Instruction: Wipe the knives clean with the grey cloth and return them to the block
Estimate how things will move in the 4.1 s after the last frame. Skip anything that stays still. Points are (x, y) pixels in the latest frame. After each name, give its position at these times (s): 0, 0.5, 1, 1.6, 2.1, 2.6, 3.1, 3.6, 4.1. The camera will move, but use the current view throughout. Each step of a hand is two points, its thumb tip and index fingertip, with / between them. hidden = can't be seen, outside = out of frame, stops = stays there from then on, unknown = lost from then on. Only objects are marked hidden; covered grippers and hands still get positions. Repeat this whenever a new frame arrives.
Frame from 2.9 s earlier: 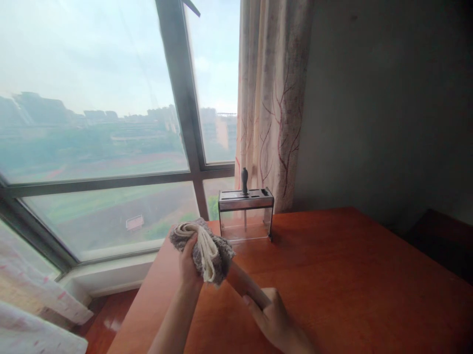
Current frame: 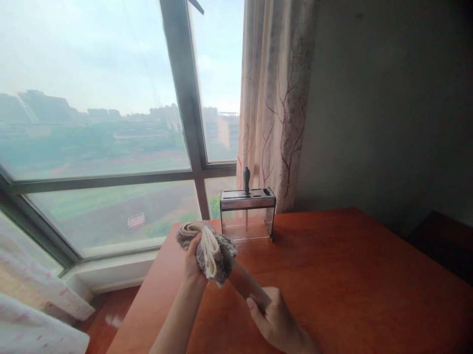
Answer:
folded grey cloth: (209, 252) (207, 248) (224, 254) (203, 249) (202, 256) (220, 259) (195, 246) (221, 252) (238, 264)
black-handled cleaver: (236, 273) (231, 271) (247, 273) (238, 251) (232, 251) (240, 251) (222, 270) (242, 277) (251, 247)
left hand: (203, 236)/(205, 232) (199, 235)/(202, 229) (213, 240)/(220, 236) (193, 237)/(203, 228) (200, 241)/(206, 234) (217, 241)/(222, 238) (186, 234)/(188, 226) (215, 238)/(220, 235) (235, 247)/(243, 247)
right hand: (251, 302)/(255, 317) (251, 299)/(242, 293) (252, 292)/(250, 301) (263, 278)/(265, 307) (266, 274)/(269, 294) (257, 282)/(257, 299) (247, 299)/(240, 297) (250, 295)/(246, 300) (258, 279)/(250, 284)

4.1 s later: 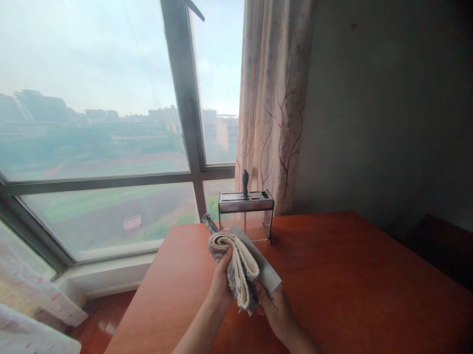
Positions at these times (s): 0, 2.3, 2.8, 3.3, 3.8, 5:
folded grey cloth: (236, 267) (197, 250) (197, 242) (186, 242) (199, 243) (218, 249)
black-handled cleaver: (250, 250) (241, 258) (243, 258) (235, 261) (236, 263) (247, 276)
left hand: (234, 250)/(241, 250) (183, 241)/(190, 230) (199, 237)/(192, 231) (188, 244)/(180, 239) (201, 248)/(196, 236) (219, 256)/(214, 240)
right hand: (256, 283)/(249, 287) (272, 276)/(275, 295) (269, 284)/(270, 295) (266, 291)/(260, 302) (259, 296)/(253, 292) (263, 298)/(255, 291)

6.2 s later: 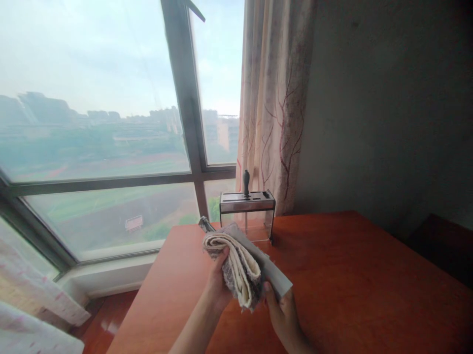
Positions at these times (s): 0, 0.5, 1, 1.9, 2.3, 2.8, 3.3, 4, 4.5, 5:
folded grey cloth: (236, 265) (216, 255) (204, 255) (224, 266) (234, 269) (237, 271) (246, 281) (249, 279) (245, 277) (238, 271)
black-handled cleaver: (255, 254) (248, 263) (238, 272) (235, 251) (239, 246) (238, 236) (255, 242) (261, 227) (251, 234) (246, 255)
left hand: (230, 248)/(238, 248) (206, 241)/(210, 236) (193, 240)/(198, 238) (216, 243)/(222, 243) (227, 249)/(233, 246) (238, 254)/(234, 246) (253, 268)/(251, 259) (257, 271)/(257, 263) (253, 269)/(252, 262) (243, 263)/(242, 250)
right hand: (267, 288)/(264, 282) (260, 290)/(257, 308) (254, 301)/(251, 312) (256, 296)/(251, 323) (258, 293)/(254, 319) (275, 279)/(269, 288) (231, 206)/(239, 178) (251, 179)/(251, 169) (233, 199)/(233, 185) (219, 218)/(219, 202)

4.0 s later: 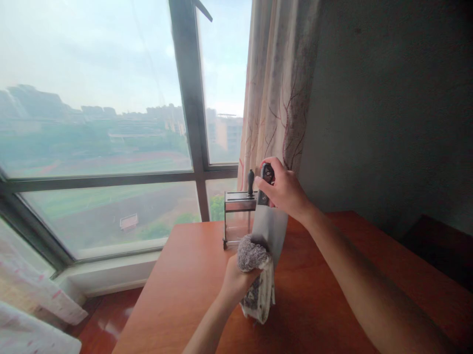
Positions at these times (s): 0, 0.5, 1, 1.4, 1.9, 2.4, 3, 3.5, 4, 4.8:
folded grey cloth: (256, 275) (252, 274) (245, 267) (248, 269) (244, 270) (245, 273) (244, 274) (244, 273) (245, 274) (247, 262)
black-handled cleaver: (269, 224) (259, 231) (254, 251) (257, 214) (251, 204) (244, 169) (240, 176) (236, 206) stops
left hand: (263, 268)/(263, 260) (260, 266)/(258, 259) (250, 260)/(248, 247) (252, 260)/(252, 257) (247, 259)/(247, 253) (248, 255)/(245, 249) (246, 253)/(244, 250) (246, 254)/(244, 249) (247, 253)/(245, 247) (234, 246)/(245, 244)
right hand: (260, 178)/(260, 169) (242, 197)/(242, 184) (229, 215)/(228, 200) (247, 174)/(249, 163) (240, 160)/(241, 150) (230, 133)/(227, 115) (232, 143)/(233, 129) (227, 180)/(230, 166) (231, 181)/(233, 165) (248, 179)/(249, 171)

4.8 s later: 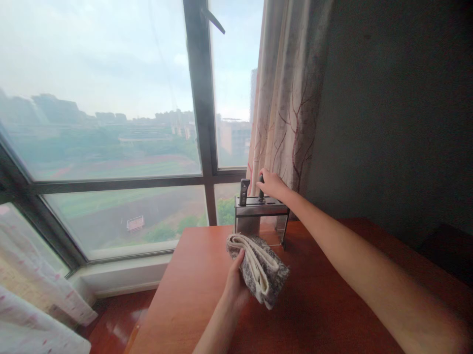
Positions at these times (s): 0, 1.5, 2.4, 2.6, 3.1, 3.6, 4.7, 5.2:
folded grey cloth: (259, 268) (258, 272) (225, 253) (230, 253) (235, 258) (224, 256) (225, 259) (227, 259)
slim black-handled knife: (261, 199) (297, 212) (250, 276) (251, 276) (253, 278) (246, 281) stops
left hand: (246, 251)/(257, 249) (237, 252)/(258, 248) (214, 245)/(218, 235) (219, 246)/(225, 236) (232, 245)/(238, 242) (218, 247)/(223, 241) (218, 248)/(221, 243) (220, 248)/(224, 246)
right hand: (259, 183)/(260, 176) (328, 200)/(337, 194) (265, 285)/(259, 291) (264, 286)/(259, 293) (264, 289)/(260, 295) (261, 297)/(254, 290) (256, 296)/(252, 293) (263, 284)/(253, 312)

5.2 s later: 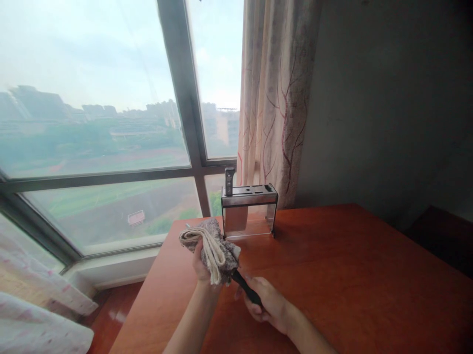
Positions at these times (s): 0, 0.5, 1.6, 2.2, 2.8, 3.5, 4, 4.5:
folded grey cloth: (211, 251) (206, 248) (220, 248) (199, 246) (209, 247) stops
slim black-handled knife: (233, 272) (232, 268) (243, 262) (234, 270) stops
left hand: (204, 240)/(209, 238) (197, 239)/(201, 232) (215, 237)/(220, 235) (192, 237)/(196, 230) (200, 238)/(206, 235) (202, 239)/(208, 235) (201, 240)/(205, 234) (201, 240)/(204, 231)
right hand: (247, 273)/(237, 300) (248, 280)/(240, 271) (253, 272)/(249, 267) (249, 282)/(244, 275) (243, 284)/(238, 282) (246, 276)/(238, 296) (242, 285)/(237, 274) (243, 281)/(236, 271)

